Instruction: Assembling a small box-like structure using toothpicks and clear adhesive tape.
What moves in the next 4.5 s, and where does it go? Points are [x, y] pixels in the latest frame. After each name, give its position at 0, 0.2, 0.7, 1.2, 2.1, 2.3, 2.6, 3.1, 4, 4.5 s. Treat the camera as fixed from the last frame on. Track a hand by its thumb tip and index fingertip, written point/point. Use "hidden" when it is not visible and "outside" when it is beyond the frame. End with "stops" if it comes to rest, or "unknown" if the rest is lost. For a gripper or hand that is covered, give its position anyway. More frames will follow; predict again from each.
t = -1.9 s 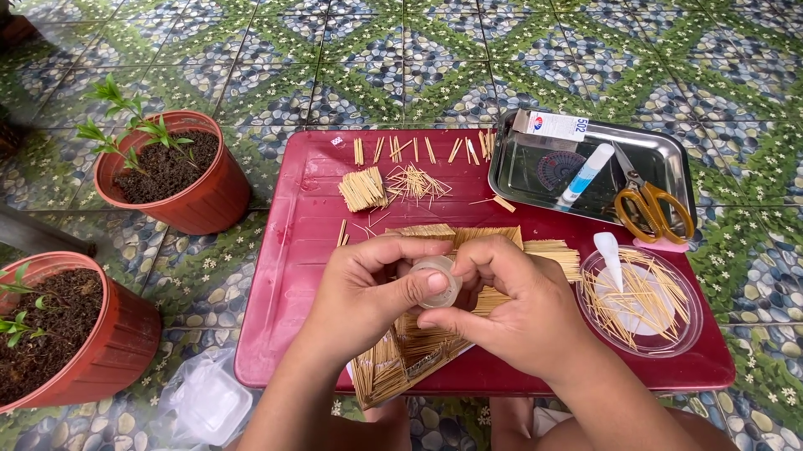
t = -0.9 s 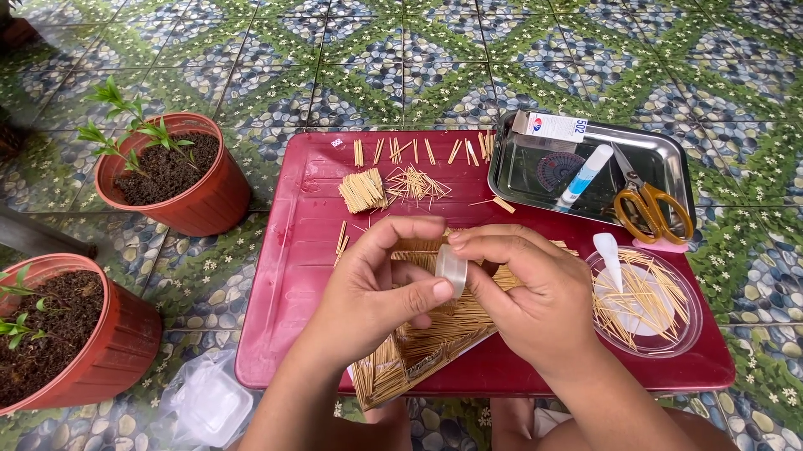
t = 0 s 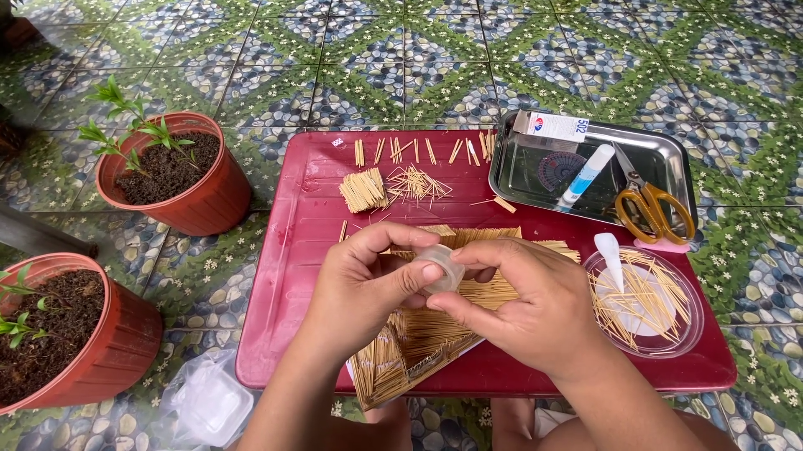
left hand: [433, 273]/[430, 245] [434, 275]/[431, 246] [436, 278]/[431, 249] [434, 282]/[425, 244] [447, 297]/[447, 245] [441, 286]/[442, 249] [444, 288]/[443, 252] [444, 289]/[443, 255] [442, 285]/[442, 253] [441, 282]/[442, 250]
right hand: [437, 301]/[464, 256] [433, 308]/[457, 258] [433, 311]/[468, 266] [445, 293]/[445, 247] [438, 308]/[462, 252] [429, 316]/[463, 259] [433, 320]/[466, 267] [433, 319]/[464, 266] [432, 315]/[467, 280] [429, 317]/[461, 273]

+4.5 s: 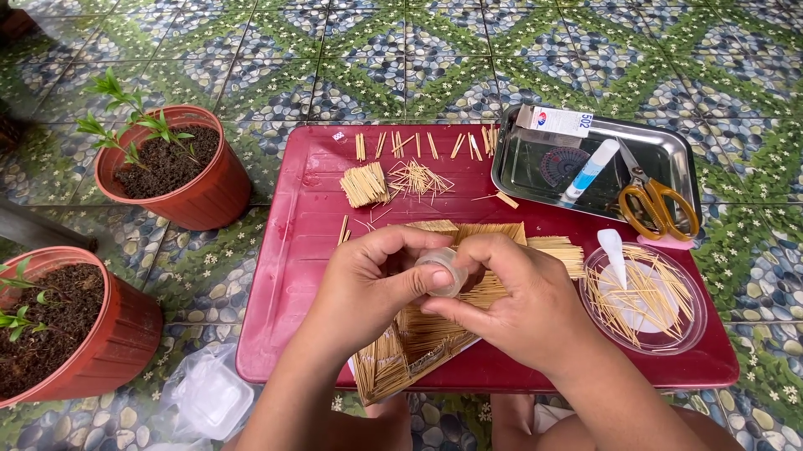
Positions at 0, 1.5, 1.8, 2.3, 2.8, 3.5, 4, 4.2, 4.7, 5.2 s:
left hand: [443, 278]/[444, 246] [441, 276]/[446, 245] [442, 279]/[447, 247] [449, 299]/[430, 269] [448, 291]/[442, 237] [435, 267]/[428, 238] [440, 277]/[433, 247] stops
right hand: [431, 313]/[463, 269] [429, 310]/[466, 279] [434, 313]/[466, 268] [456, 271]/[465, 252] [444, 292]/[446, 235] [436, 301]/[461, 252] [438, 302]/[472, 272] [438, 301]/[464, 263] [439, 301]/[459, 269] [436, 297]/[457, 269]

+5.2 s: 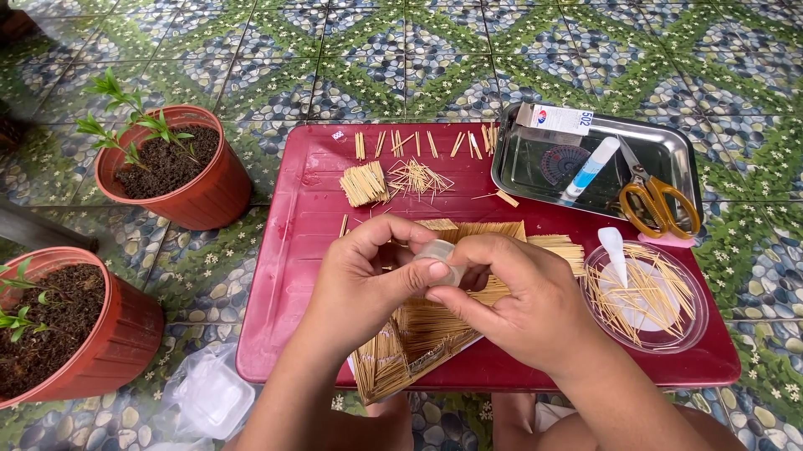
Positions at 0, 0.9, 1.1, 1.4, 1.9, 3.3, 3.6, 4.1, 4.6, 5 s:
left hand: [438, 275]/[431, 245] [440, 276]/[437, 264] [442, 274]/[437, 266] [433, 266]/[422, 230] [437, 267]/[438, 240] [434, 266]/[435, 240] [435, 266]/[437, 239] [433, 272]/[426, 237] [455, 306]/[423, 270] [437, 267]/[440, 220]
right hand: [435, 296]/[456, 268] [472, 284]/[449, 234] [446, 293]/[457, 240] [442, 293]/[455, 256] [437, 297]/[462, 263] [438, 297]/[460, 270] [439, 295]/[457, 254] [448, 279]/[471, 248] [430, 323]/[437, 228] [439, 293]/[446, 232]

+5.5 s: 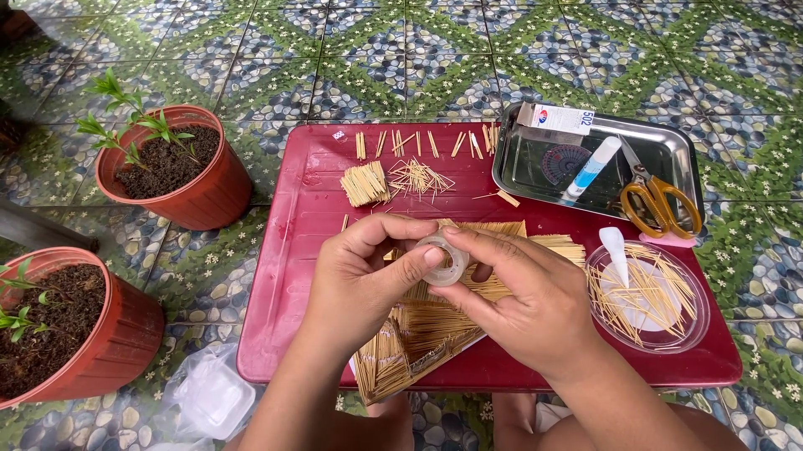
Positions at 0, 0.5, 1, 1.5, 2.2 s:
right hand: [439, 286]/[452, 230] [441, 294]/[468, 251] [439, 295]/[474, 258] [439, 291]/[472, 257] [441, 290]/[467, 262]

